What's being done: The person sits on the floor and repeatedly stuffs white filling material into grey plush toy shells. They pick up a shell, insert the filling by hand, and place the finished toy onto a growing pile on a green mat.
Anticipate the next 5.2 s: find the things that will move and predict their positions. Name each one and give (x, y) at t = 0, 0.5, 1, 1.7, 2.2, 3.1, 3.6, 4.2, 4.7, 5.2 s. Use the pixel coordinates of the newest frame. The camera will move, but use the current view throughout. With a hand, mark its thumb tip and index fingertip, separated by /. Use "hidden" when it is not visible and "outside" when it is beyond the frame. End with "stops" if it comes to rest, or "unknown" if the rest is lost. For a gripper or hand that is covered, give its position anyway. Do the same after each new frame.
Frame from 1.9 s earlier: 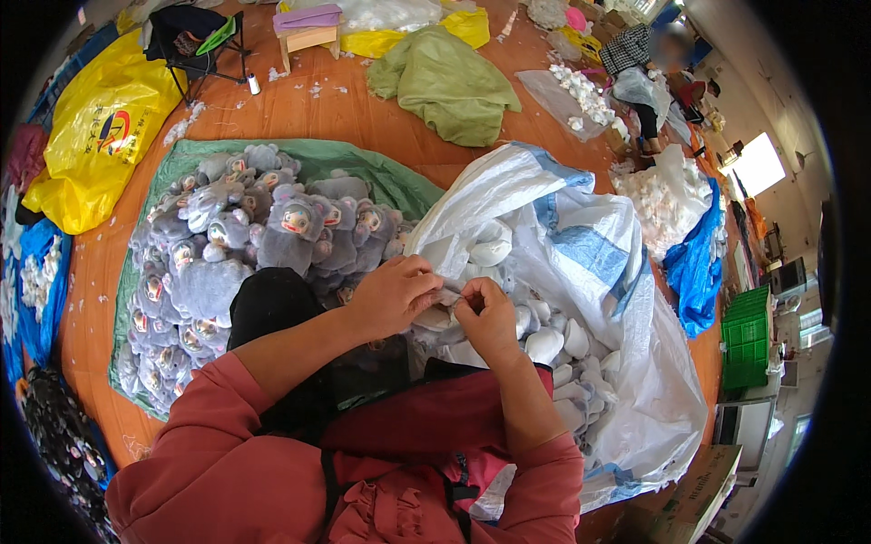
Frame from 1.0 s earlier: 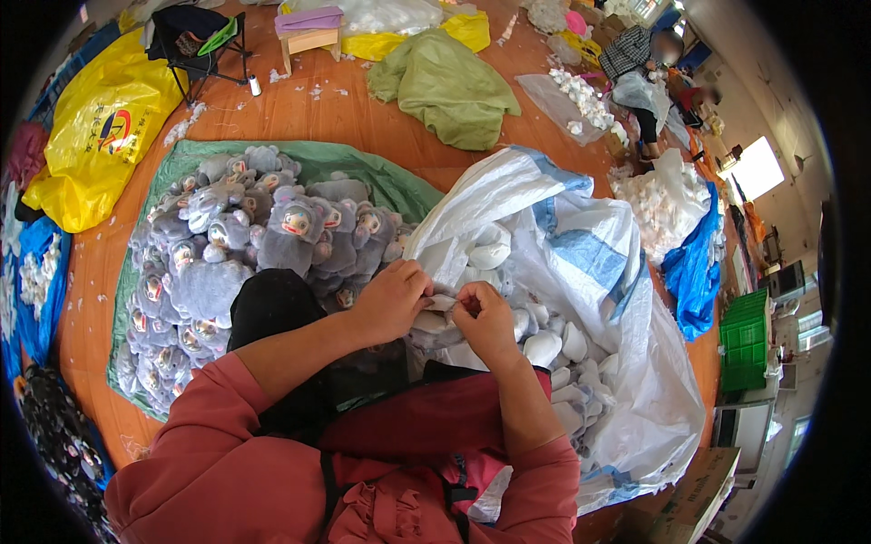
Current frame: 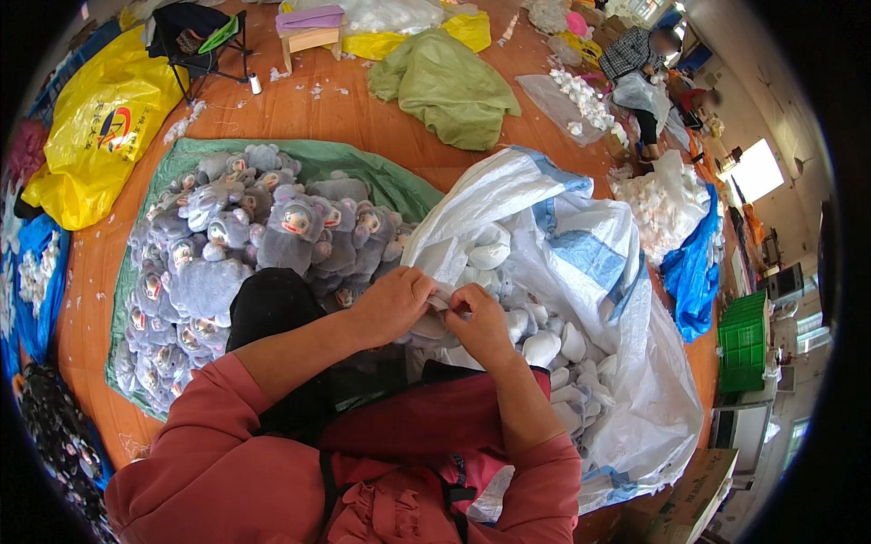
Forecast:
grey plush toy with doll face: (431, 321) (421, 314) (426, 318) (426, 287) (443, 289) (439, 269) (207, 234) (226, 231) stops
large white woven sack with blue stripes: (572, 310) (572, 310) (572, 310) (572, 310) (572, 310) (572, 310) (572, 310) (572, 310) (572, 310) (598, 359)
left hand: (425, 305)/(428, 293) (405, 283)/(414, 270) (412, 297)/(412, 283) (396, 252)/(405, 245) (434, 278)/(425, 257) (422, 255)/(429, 241) (194, 219)/(178, 196) (238, 260)/(212, 229) (211, 239)/(189, 211) (219, 218)/(201, 189)
right hand: (450, 315)/(454, 307) (440, 317)/(443, 309) (444, 314)/(453, 307) (468, 304)/(473, 264) (443, 296)/(450, 277) (509, 269)/(497, 274) (498, 271)/(496, 273) (498, 268)/(495, 267) (567, 335)/(563, 334) (590, 407)/(589, 408)

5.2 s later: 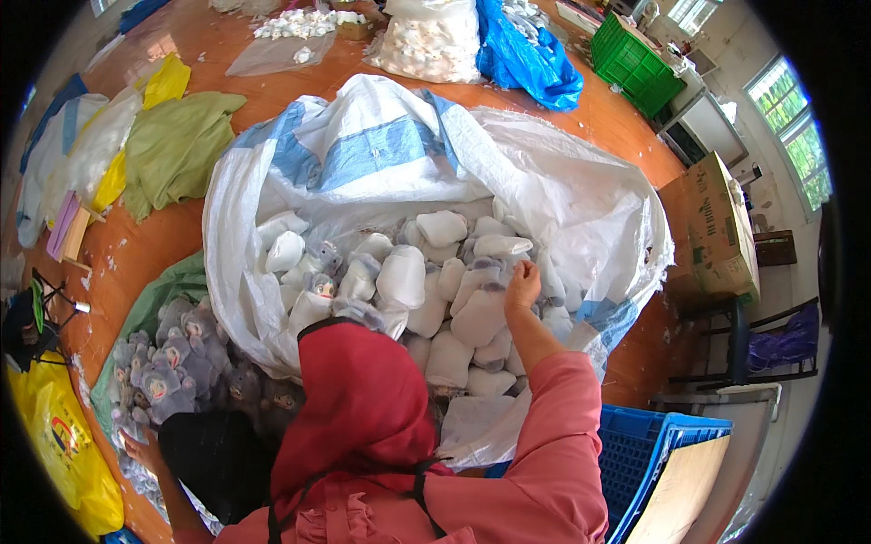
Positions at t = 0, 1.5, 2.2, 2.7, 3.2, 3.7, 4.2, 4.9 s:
large white woven sack with blue stripes: (435, 252) (440, 235) (434, 252) (384, 276) (225, 415) (256, 458) (337, 420) (415, 333)
left hand: (142, 427)/(117, 424) (136, 428)/(111, 415) (121, 416)/(104, 404) (210, 363)/(185, 333) (208, 377)/(182, 346) (216, 369)/(192, 340) (229, 367)/(209, 339) (226, 377)/(206, 348)
right hand: (518, 262)/(519, 263) (570, 219)/(567, 223) (550, 245)/(573, 237) (544, 273)/(560, 272) (453, 153)/(447, 125) outside (679, 30)/(620, 30) (650, 209)/(657, 202)

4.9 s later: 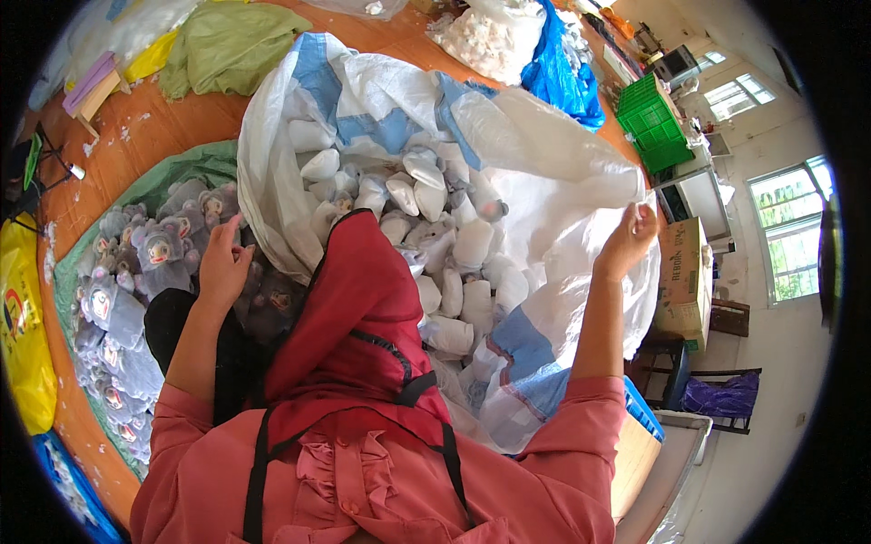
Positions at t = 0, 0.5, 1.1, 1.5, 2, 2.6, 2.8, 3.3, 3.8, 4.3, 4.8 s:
grey plush toy with white lining: hidden hidden (451, 216) (287, 264) (292, 244) (284, 258) (284, 268) (292, 269) (308, 271) (319, 268) (294, 272)
large white woven sack with blue stripes: (456, 238) (403, 175) stops
left hand: (248, 251)/(239, 217) (245, 252)/(236, 220) (262, 255)/(250, 214) (265, 275)/(269, 246) (244, 254)/(243, 222) (274, 270)/(267, 242) (245, 248)/(260, 230) (271, 260)/(273, 237) (295, 264)/(275, 234) (338, 310)/(306, 238) (299, 299)/(282, 224)
right hand: (635, 204)/(640, 204) (393, 325)/(393, 302) (474, 225)/(470, 219) (291, 238)/(300, 246) (336, 214)/(355, 191) (295, 270)/(296, 221) (297, 257)/(302, 226) (294, 257)/(299, 223) (302, 251)/(300, 230) (313, 214)/(297, 223) (303, 266)/(297, 238)

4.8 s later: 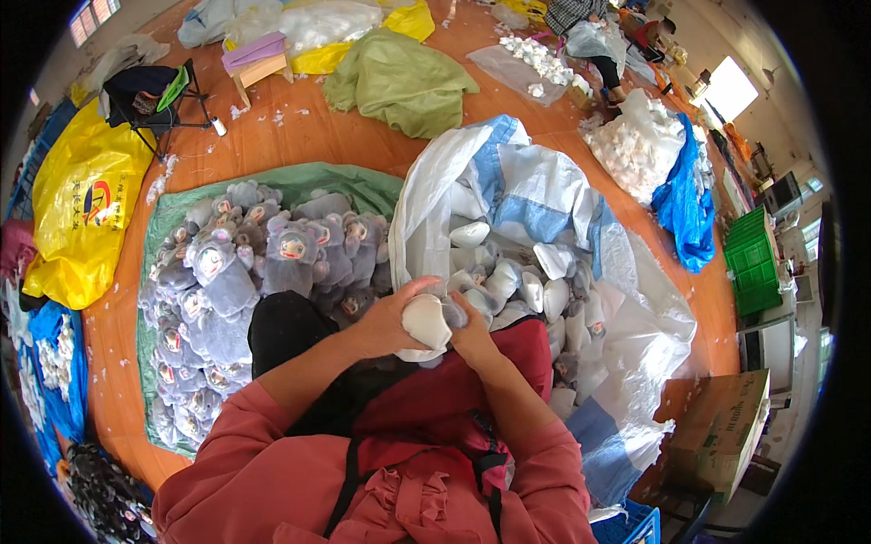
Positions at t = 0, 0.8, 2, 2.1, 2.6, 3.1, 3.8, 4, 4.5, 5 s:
grey plush toy with white lining: (427, 326) (413, 344) (431, 333) (430, 332) (413, 327) (414, 334) (423, 329) (427, 330) (429, 327) (417, 328)
left hand: (426, 353)/(436, 282) (408, 367)/(439, 302) (423, 345)/(434, 282) (425, 339)/(432, 287) (408, 319)/(407, 281) (408, 327)/(411, 296) (414, 322)/(419, 301) (416, 321)/(425, 306) (414, 320)/(421, 318) (399, 306)/(401, 288)
right hand: (435, 324)/(438, 296) (420, 360)/(416, 316) (435, 321)/(445, 300) (434, 320)/(444, 300) (412, 352)/(426, 291) (413, 352)/(412, 304) (422, 341)/(424, 300) (424, 339)/(429, 301) (419, 342)/(431, 306) (422, 327)/(422, 304)

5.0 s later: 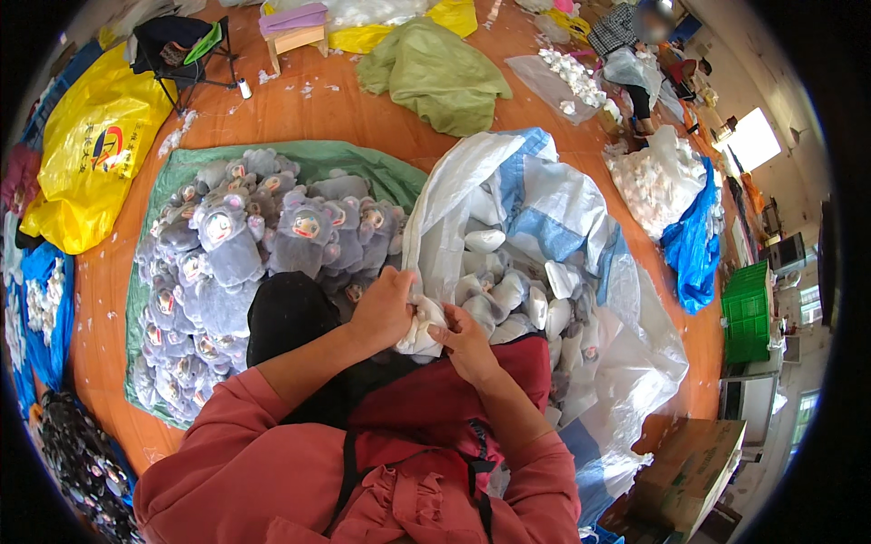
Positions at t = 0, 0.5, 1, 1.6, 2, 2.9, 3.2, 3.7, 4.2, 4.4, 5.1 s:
grey plush toy with white lining: (423, 328) (430, 331) (450, 326) (451, 331) (433, 325) (426, 332) (429, 328) (437, 321) (438, 324) (453, 319) (470, 317)
left hand: (408, 303)/(414, 285) (416, 317)/(417, 309) (444, 353)/(453, 296) (442, 366)/(462, 314) (432, 335)/(444, 288) (420, 326)/(439, 304) (431, 327)/(441, 306) (423, 317)/(440, 300) (430, 319)/(437, 292) (442, 334)/(459, 308) (452, 340)/(450, 307)
right hand: (429, 328)/(430, 304) (423, 328)/(434, 311) (457, 313)/(469, 300) (454, 324)/(457, 295) (460, 321)/(451, 291) (420, 342)/(438, 317) (426, 334)/(443, 319) (428, 329)/(441, 310) (436, 323)/(451, 316) (448, 318)/(458, 310) (472, 306)/(482, 284)

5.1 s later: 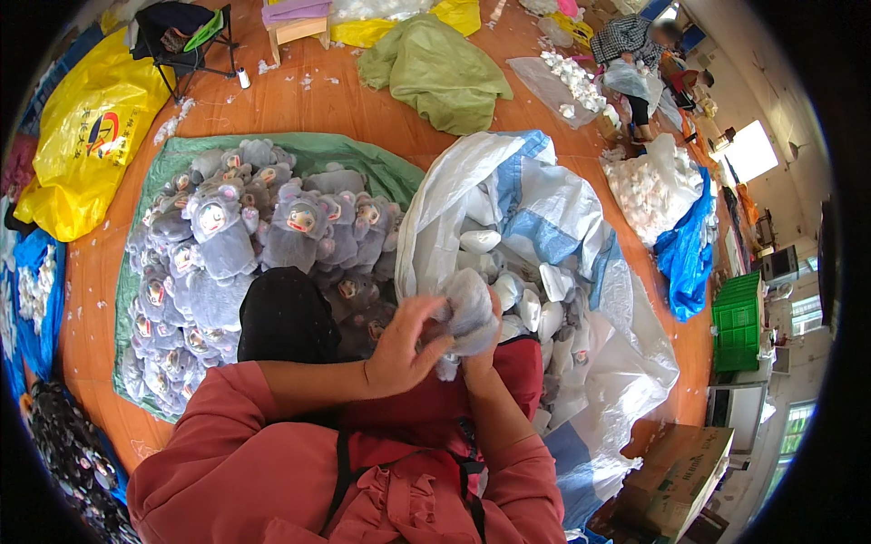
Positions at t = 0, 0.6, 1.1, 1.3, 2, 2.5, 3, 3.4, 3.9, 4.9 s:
grey plush toy with white lining: (465, 318) (442, 330) (440, 345) (441, 345) (427, 350) (425, 360) (424, 374) (429, 374) (430, 360) (435, 361)
left hand: (447, 341)/(446, 308) (430, 314)/(420, 287) (429, 307)/(436, 293) (428, 307)/(434, 295) (428, 313)/(429, 304) (427, 310)/(433, 318) (427, 330)/(422, 344) (430, 324)/(428, 337) (425, 304)/(416, 319) (437, 357)/(397, 348)
right hand: (466, 307)/(477, 286) (435, 319)/(459, 282) (447, 329)/(464, 297) (452, 325)/(471, 301) (435, 337)/(448, 309) (432, 346)/(442, 316) (428, 358)/(438, 327) (434, 356)/(439, 323) (442, 339)/(452, 317) (441, 335)/(460, 317)

